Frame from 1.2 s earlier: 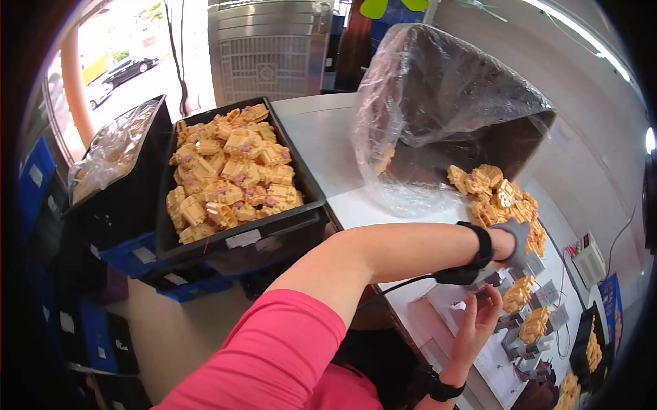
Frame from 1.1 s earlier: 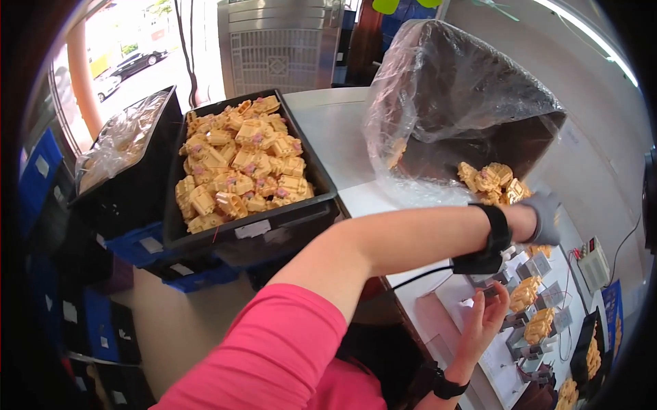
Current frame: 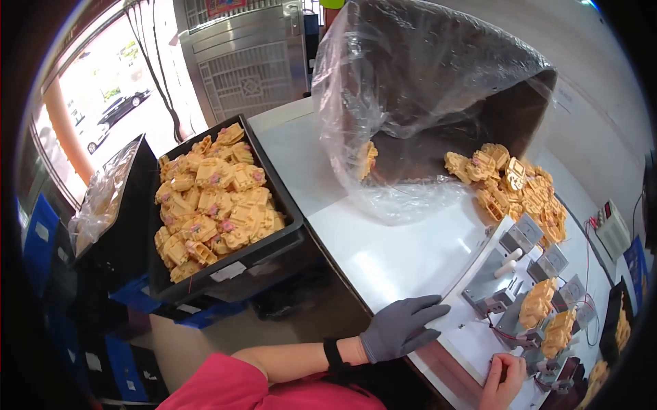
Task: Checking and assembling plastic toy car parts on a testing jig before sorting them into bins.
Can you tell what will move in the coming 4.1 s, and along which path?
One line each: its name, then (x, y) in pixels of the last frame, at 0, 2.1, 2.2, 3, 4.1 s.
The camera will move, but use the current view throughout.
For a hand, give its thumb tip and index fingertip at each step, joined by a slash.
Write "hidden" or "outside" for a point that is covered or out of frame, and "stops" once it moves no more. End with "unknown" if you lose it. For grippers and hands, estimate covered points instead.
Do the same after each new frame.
yellow plastic toy gearbox: (538, 302) (538, 302) (538, 302) (246, 145) hidden
left hand: (434, 334)/(446, 306) (515, 297)/(549, 290) (513, 297)/(547, 297) (243, 148)/(246, 132) (397, 302)/(406, 283)
right hand: (500, 359)/(501, 356) (501, 345)/(522, 331) (499, 346)/(518, 332) (512, 350)/(535, 330) (504, 388)/(511, 382)

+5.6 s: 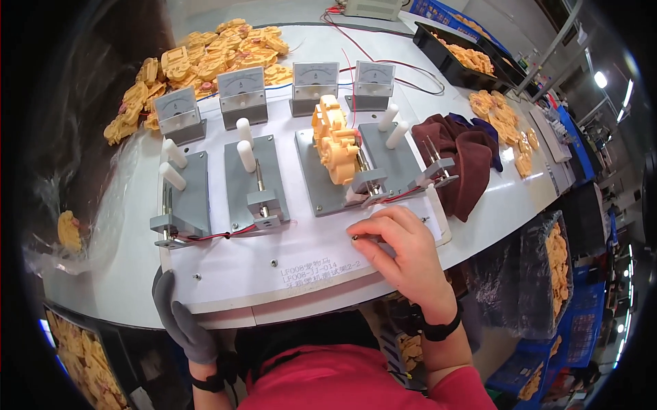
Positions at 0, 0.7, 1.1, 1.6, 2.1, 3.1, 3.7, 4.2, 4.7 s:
left hand: (171, 304)/(166, 274) (178, 301)/(171, 271) (165, 299)/(157, 267) (160, 299)/(153, 269) (171, 303)/(165, 273) (186, 305)/(175, 274) stops

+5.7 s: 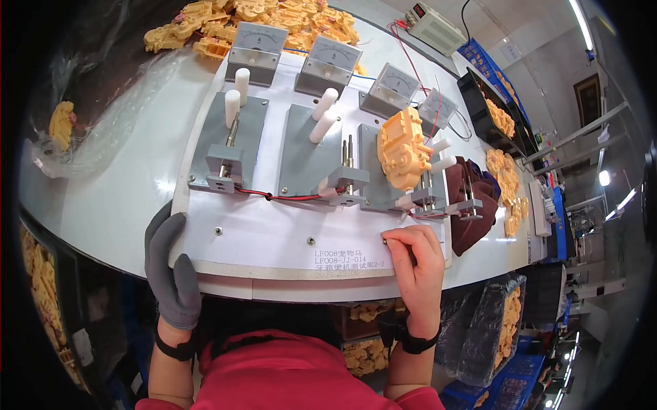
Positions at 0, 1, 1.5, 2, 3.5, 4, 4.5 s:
left hand: (180, 258)/(176, 218) (152, 233)/(152, 196) (160, 243)/(160, 208) (164, 246)/(165, 210) stops

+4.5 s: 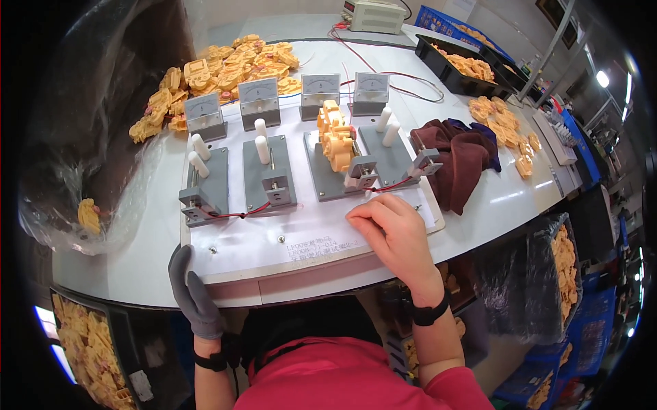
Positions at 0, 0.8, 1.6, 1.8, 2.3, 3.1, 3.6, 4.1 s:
yellow plastic toy gearbox: (336, 136) (336, 136) (319, 140) (316, 134) (236, 129) hidden hidden hidden
left hand: (189, 275)/(185, 250) (191, 269)/(185, 245) (285, 148)/(324, 124) (292, 145)/(323, 137) (219, 144)/(250, 108) (93, 362)/(76, 353) (87, 350)/(72, 335) unknown
right hand: (359, 221)/(359, 215) (358, 217)/(359, 212) (338, 194)/(361, 161) (330, 192)/(347, 162) (341, 200)/(341, 160) (371, 183)/(387, 142) (369, 192)/(385, 150) (369, 192)/(388, 146)

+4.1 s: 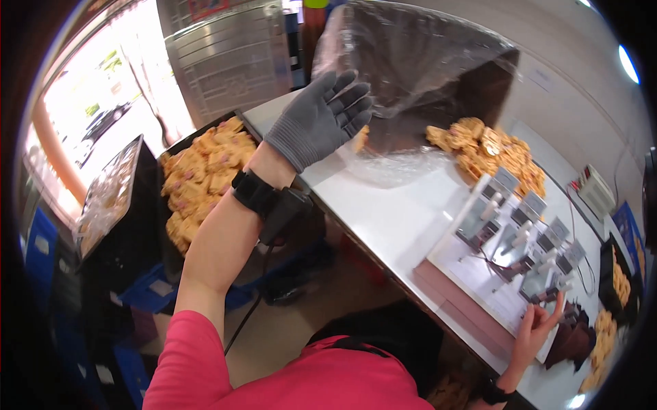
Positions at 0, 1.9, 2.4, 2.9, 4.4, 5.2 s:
right hand: (533, 309)/(561, 292) (511, 295)/(553, 280) unknown

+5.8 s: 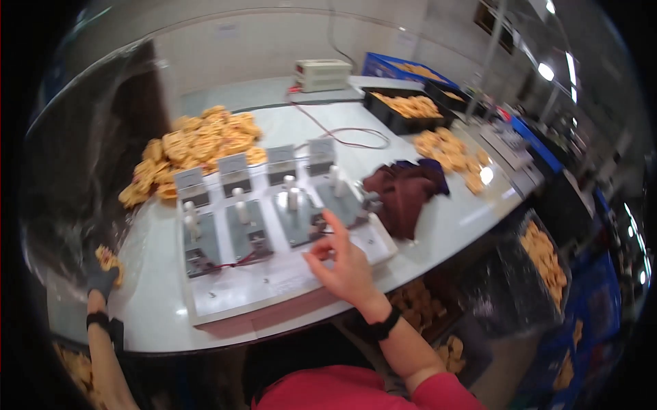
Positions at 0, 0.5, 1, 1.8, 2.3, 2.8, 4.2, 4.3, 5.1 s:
yellow toy gearbox with red wire: (110, 264) (109, 271) (272, 331) (250, 317) (237, 332) (156, 314) (136, 337) (136, 336) (137, 329)
left hand: (110, 268)/(94, 245) (110, 271)/(92, 252) (274, 341)/(226, 286) (241, 328)/(233, 296) (246, 346)/(218, 310) (148, 314)/(160, 301) (139, 332)/(148, 308) (139, 331)/(148, 307) (132, 322)/(145, 298)
right hand: (309, 257)/(329, 213) (313, 253)/(338, 207) (290, 357)/(282, 313) (273, 326)/(260, 301) (261, 332)/(245, 305) (294, 306)/(281, 285) (291, 309)/(284, 288) (291, 309)/(283, 288) (274, 293)/(268, 269)

